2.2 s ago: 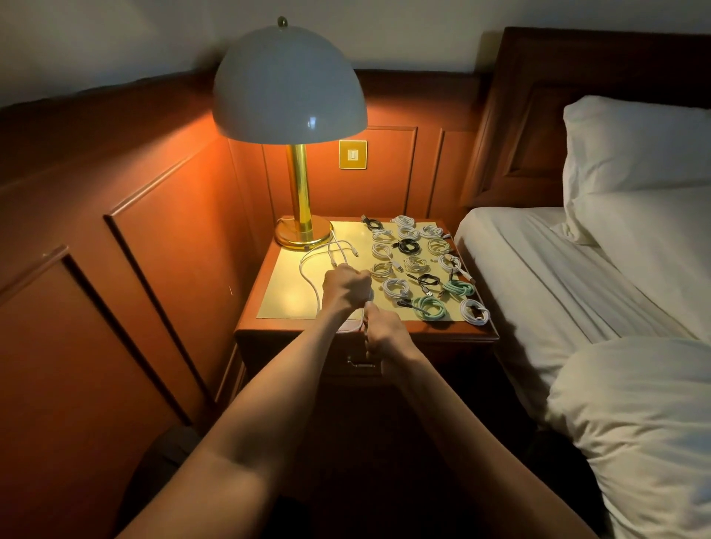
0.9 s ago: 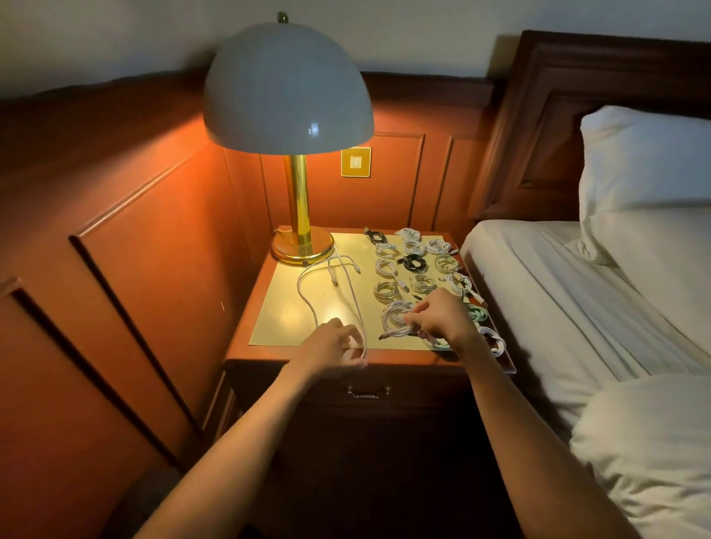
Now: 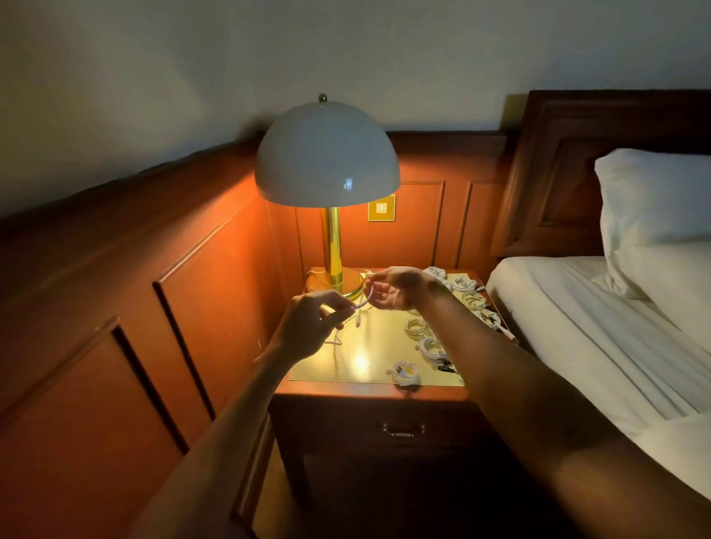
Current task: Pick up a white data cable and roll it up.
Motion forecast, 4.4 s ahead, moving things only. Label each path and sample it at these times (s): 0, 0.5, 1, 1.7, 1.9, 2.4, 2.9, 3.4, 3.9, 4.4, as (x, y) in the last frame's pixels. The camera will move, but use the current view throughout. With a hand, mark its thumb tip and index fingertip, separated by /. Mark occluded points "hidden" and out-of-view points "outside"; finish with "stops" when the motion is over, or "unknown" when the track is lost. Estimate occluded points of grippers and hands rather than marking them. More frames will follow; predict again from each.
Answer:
white data cable: (358, 302) (314, 350) (361, 472) (496, 425) (511, 404) (430, 378) (441, 417) (440, 435) (417, 395) (453, 451)
right hand: (369, 278)/(362, 283) (311, 217)/(293, 233) (367, 299)/(355, 293) (452, 336)/(449, 353) (471, 305)/(469, 318) (416, 371)/(399, 378) (454, 356)/(453, 365) (432, 432)/(429, 423) (425, 415)/(414, 431) (453, 404)/(455, 396)

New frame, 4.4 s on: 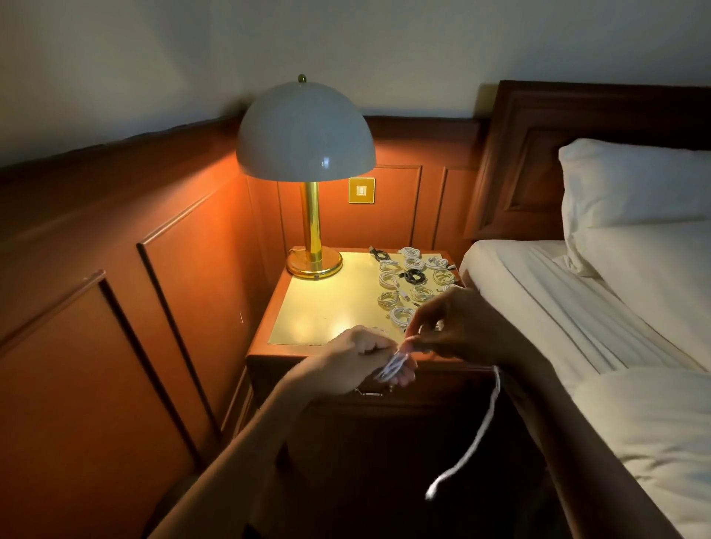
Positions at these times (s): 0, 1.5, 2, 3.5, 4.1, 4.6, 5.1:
white data cable: (392, 365) (355, 323) (372, 349) (384, 322) (377, 325) (367, 308) (361, 308)
left hand: (395, 349)/(405, 365) (342, 311)/(365, 302) (371, 319)/(373, 346) (365, 284)/(395, 307) (352, 298)/(372, 307) (331, 289)/(353, 294) (327, 291)/(351, 292)
right hand: (403, 342)/(405, 337) (372, 352)/(360, 355) (396, 341)/(388, 320) (398, 310)/(400, 298) (385, 312)/(386, 301) (389, 299)/(377, 292) (385, 299)/(371, 281)

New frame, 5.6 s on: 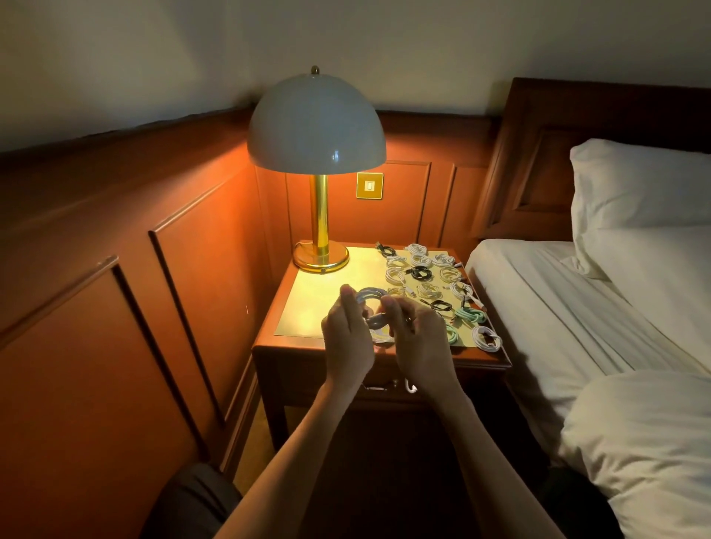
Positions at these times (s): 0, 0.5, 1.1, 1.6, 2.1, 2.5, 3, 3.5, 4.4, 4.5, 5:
white data cable: (372, 308) (385, 327) (391, 343) (397, 325) (390, 329) (383, 335) (376, 333) (387, 326) stops
left hand: (346, 288)/(370, 302) (367, 295)/(382, 308) (388, 309)/(398, 340) (383, 293)/(391, 304) (386, 297)/(386, 298) (374, 303)/(377, 309) (371, 300)/(381, 323) (380, 295)/(386, 313) (365, 297)/(377, 310) (365, 296)/(378, 310) (364, 299)/(369, 310)
right hand: (387, 298)/(375, 311) (385, 301)/(377, 321) (404, 318)/(404, 340) (413, 319)/(393, 317) (387, 337)/(398, 308) (373, 339)/(392, 297) (385, 317)/(384, 308) (423, 293)/(417, 285) (394, 339)/(395, 326) (395, 333)/(394, 324) (387, 338)/(375, 328)

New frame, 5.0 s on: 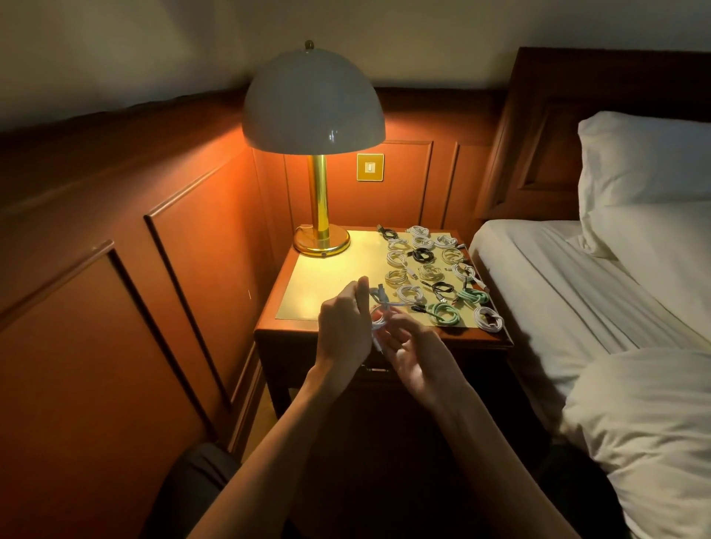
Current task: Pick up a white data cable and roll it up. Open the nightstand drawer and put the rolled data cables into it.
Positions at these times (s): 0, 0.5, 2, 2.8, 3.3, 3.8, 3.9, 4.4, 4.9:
white data cable: (380, 308) (382, 311) (363, 315) (365, 291) (361, 295) (365, 278) (367, 273) (368, 284) (360, 286)
left hand: (362, 279)/(367, 291) (371, 272)/(374, 282) (348, 286)/(350, 299) (366, 270)/(371, 277) (361, 279)/(363, 284) (359, 269)/(361, 272) (354, 262)/(366, 271) (357, 271)/(357, 288) (332, 322)/(333, 313)
right hand: (385, 317)/(373, 308) (381, 307)/(376, 298) (368, 332)/(369, 340) (372, 304)/(353, 313) (360, 306)/(347, 318) (373, 287)/(366, 306) (384, 278)/(379, 293) (392, 281)/(384, 282) (377, 384)/(377, 379)

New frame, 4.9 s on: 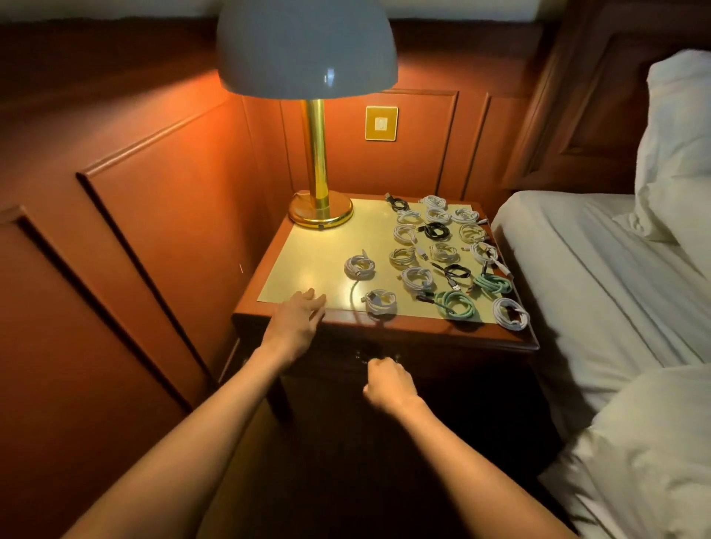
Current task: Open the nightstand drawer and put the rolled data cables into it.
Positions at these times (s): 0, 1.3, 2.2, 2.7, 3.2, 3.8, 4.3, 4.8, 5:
white data cable: (380, 301) (380, 301) (380, 301) (375, 296) (351, 373) (309, 425) (303, 432) stops
white data cable: (359, 266) (359, 266) (359, 266) (358, 265) (301, 353) (269, 427) (264, 430) (271, 446) (271, 446)
wooden nightstand drawer: (377, 358) (367, 449) (362, 482) stops
left hand: (322, 309)/(324, 297) (317, 443)/(299, 429) (328, 276)/(340, 255) (345, 270)/(356, 262) (277, 358)/(304, 343) (272, 421)/(269, 422) (268, 420)/(281, 413) (385, 330)/(390, 321) (458, 320)/(459, 298)
right hand: (371, 382)/(373, 375) (407, 444)/(429, 455) (370, 303)/(378, 276) (377, 305)/(375, 298) (345, 390)/(348, 376) (318, 436)/(306, 412) (326, 424)/(307, 418) (471, 326)/(473, 309) (505, 321)/(537, 298)

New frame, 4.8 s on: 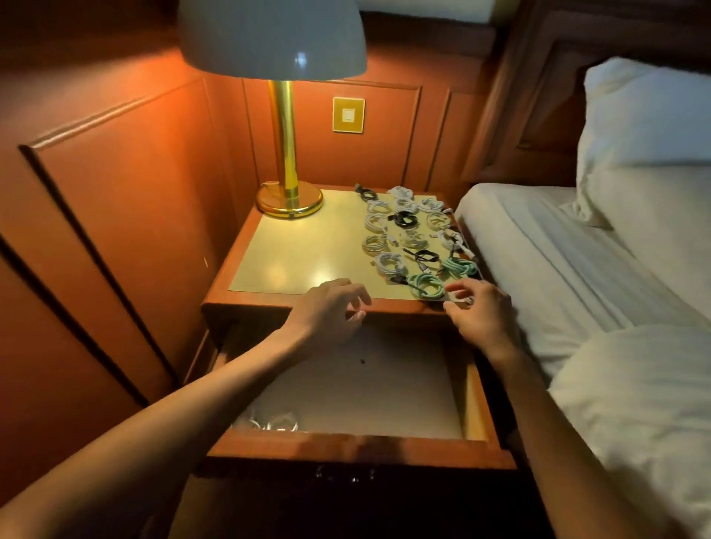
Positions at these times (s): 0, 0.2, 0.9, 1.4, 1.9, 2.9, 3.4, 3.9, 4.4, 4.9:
coiled green cable: (427, 286) (427, 286) (410, 326) (326, 418) stops
coiled white cable: (461, 296) (477, 290) (459, 328) (357, 421) stops
coiled white cable: (390, 266) (390, 266) (390, 266) (390, 266) (390, 266) (395, 264) (395, 263) (406, 355) (400, 421) (399, 424)
coiled green cable: (460, 267) (460, 267) (460, 267) (460, 267) (460, 267) (461, 286) (456, 288) (451, 372) (429, 418) (436, 421)
left hand: (363, 310)/(368, 302) (431, 298)/(432, 278) (400, 345)/(412, 332) (305, 425)/(310, 426) (357, 364)/(364, 355) (402, 267)/(391, 259) (403, 271)/(386, 260) (416, 374)/(414, 336) (393, 434)/(419, 419) (408, 281)/(396, 274)
right hand: (444, 302)/(445, 287) (472, 298)/(499, 276) (448, 344)/(464, 314) (369, 436)/(357, 407) (390, 394)/(366, 361) (452, 295)/(460, 283) (447, 302)/(461, 281) (440, 395)/(448, 354) (458, 434)/(433, 408) (431, 264)/(445, 248)

